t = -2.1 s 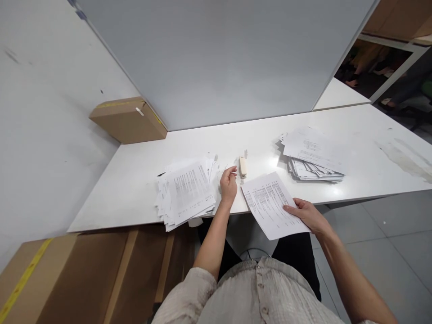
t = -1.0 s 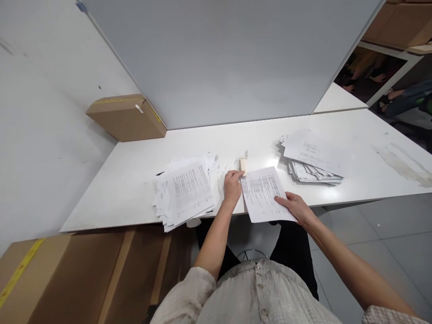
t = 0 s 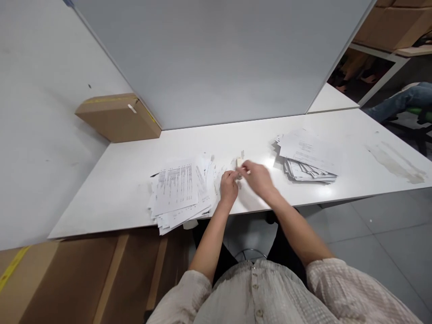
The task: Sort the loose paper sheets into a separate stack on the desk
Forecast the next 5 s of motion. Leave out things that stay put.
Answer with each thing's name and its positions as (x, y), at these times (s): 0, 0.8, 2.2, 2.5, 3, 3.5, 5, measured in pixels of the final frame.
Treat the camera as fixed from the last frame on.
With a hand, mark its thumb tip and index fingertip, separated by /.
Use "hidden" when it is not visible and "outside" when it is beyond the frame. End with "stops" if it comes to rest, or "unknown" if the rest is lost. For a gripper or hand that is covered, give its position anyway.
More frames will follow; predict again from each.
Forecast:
paper sheet with dense text: hidden (309, 150) (253, 189) (253, 189) (257, 189) hidden hidden
paper sheet with sparse print: hidden hidden (311, 156) (309, 156) (318, 152) (260, 192) (271, 197)
left hand: (233, 179)/(241, 171) (231, 180)/(240, 170) (241, 179)/(244, 175) (243, 180)/(244, 175) (242, 176)/(244, 175) (240, 174)/(245, 175) (255, 198)/(255, 198)
right hand: (237, 168)/(241, 171) (301, 162)/(299, 164) (286, 163)/(292, 151) (293, 160)/(290, 159) (344, 156)/(336, 155) (274, 174)/(275, 179) (287, 182)/(286, 186)

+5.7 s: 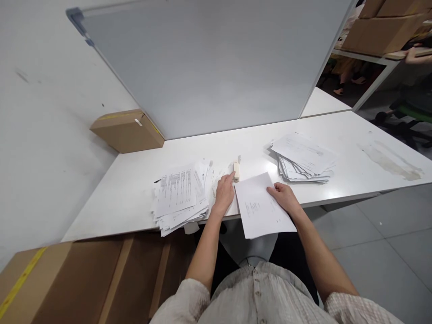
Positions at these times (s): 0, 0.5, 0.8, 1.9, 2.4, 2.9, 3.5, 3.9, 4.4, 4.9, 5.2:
paper sheet with sparse print: (261, 206) (259, 197) (258, 198) (181, 189) stops
blank-sided white paper sheet: hidden hidden hidden (301, 153) (302, 152) (296, 154) (254, 186) (254, 191) (254, 191) (253, 190) (238, 192)
printed form sheet: hidden hidden hidden hidden hidden hidden (306, 155) (304, 154) (304, 154) (298, 149) (267, 189)
right hand: (268, 188)/(272, 193) (267, 184)/(270, 189) (265, 183)/(270, 188) (233, 165)/(235, 167) (290, 158)/(291, 158) (303, 154)/(301, 155) (276, 173)/(274, 179) (292, 160)/(292, 163) (296, 162)/(293, 165) (325, 154)/(321, 154) (286, 181)/(285, 184)

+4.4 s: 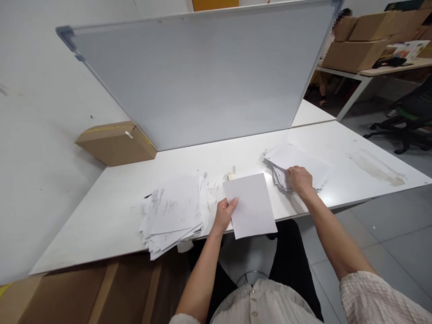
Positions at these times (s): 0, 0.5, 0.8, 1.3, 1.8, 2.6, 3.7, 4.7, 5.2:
blank-sided white paper sheet: (250, 205) (249, 205) (234, 207) hidden hidden hidden hidden hidden hidden
printed form sheet: (297, 164) (292, 162) (264, 202) (248, 204) (248, 195) (253, 196) (256, 209) (203, 205) (175, 202)
left hand: (237, 200)/(240, 199) (236, 199)/(239, 196) (234, 197)/(239, 196) (233, 197)/(239, 195) (231, 194)/(237, 192) (235, 194)/(240, 198) (226, 196)/(235, 186) unknown
right hand: (290, 172)/(288, 175) (318, 166)/(314, 166) (282, 192)/(281, 195) (267, 196)/(265, 198) (267, 193)/(266, 194) (271, 198)/(269, 193) (266, 207)/(268, 208) unknown

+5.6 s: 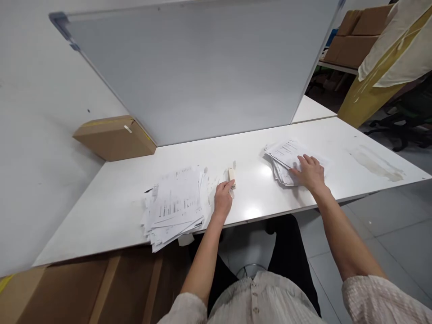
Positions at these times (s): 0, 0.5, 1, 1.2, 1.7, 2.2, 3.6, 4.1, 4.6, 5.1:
paper sheet printed on one side: (296, 157) (297, 157) (280, 160) (255, 188) (251, 201) (251, 200) hidden hidden hidden hidden
paper sheet with printed paragraphs: hidden hidden (305, 162) (305, 162) (299, 159) (291, 160) (251, 181) (238, 177) (258, 186) (258, 195)
left hand: (226, 193)/(234, 181) (226, 193)/(234, 181) (233, 189)/(230, 178) (235, 191)/(237, 182) (238, 193)/(239, 191) (237, 192)/(239, 189) (229, 186)/(233, 187) (219, 182)/(223, 180) (224, 192)/(217, 180) (231, 193)/(232, 191)
right hand: (292, 168)/(297, 161) (298, 170)/(297, 173) (293, 181)/(286, 176) (277, 200)/(270, 198) (289, 170)/(290, 166) (306, 160)/(303, 160) (269, 182)/(268, 179) (267, 191)/(268, 185) (278, 186)/(277, 186) (281, 194)/(282, 196)

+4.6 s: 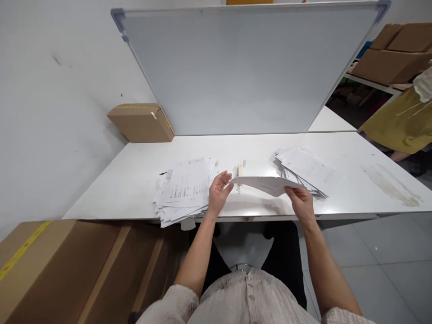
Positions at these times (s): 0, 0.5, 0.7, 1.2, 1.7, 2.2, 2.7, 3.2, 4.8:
paper sheet with printed paragraphs: (265, 184) (264, 193) (264, 195) (261, 194) (264, 211) (273, 215) (262, 206) (260, 203) (194, 185)
left hand: (233, 184)/(227, 173) (239, 187)/(240, 185) (239, 187)/(239, 184) (245, 186)/(246, 181) (252, 195)/(255, 194) (236, 187)/(237, 181) (232, 188)/(242, 177) stops
right hand: (285, 188)/(284, 188) (286, 196)/(287, 199) (288, 202)/(285, 200) (285, 211)/(281, 206) (278, 217)/(275, 205) (281, 220)/(277, 209) (271, 211)/(268, 201) (267, 208)/(265, 198) (246, 177)/(245, 172)

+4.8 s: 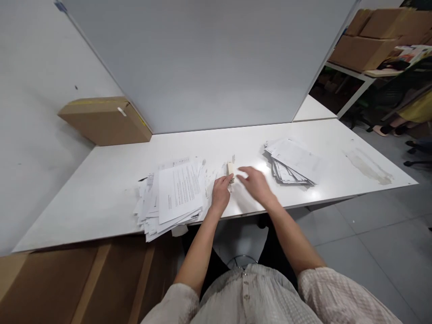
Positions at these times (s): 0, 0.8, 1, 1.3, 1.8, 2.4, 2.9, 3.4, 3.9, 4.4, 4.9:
blank-sided white paper sheet: (297, 159) (293, 154) (294, 152) (290, 153) (283, 154) (257, 195) (254, 194) (252, 194) (252, 193) (234, 196) hidden
paper sheet with small text blocks: hidden hidden hidden hidden hidden (294, 153) (301, 157) (299, 158) (333, 138) (262, 192) (251, 193)
left hand: (224, 187)/(233, 174) (223, 188)/(232, 174) (223, 187)/(232, 175) (223, 187)/(232, 174) (234, 190)/(239, 183) (244, 188)/(245, 187) (241, 188)/(243, 187) (240, 188)/(242, 186) stops
right hand: (238, 175)/(235, 170) (297, 157)/(294, 160) (301, 154)/(300, 147) (290, 158)/(288, 157) (289, 162)/(286, 160) (290, 163)/(292, 156) (294, 168)/(290, 169) (290, 167)/(289, 173) (362, 150)/(356, 148) (278, 182)/(277, 182) (266, 184)/(265, 182)

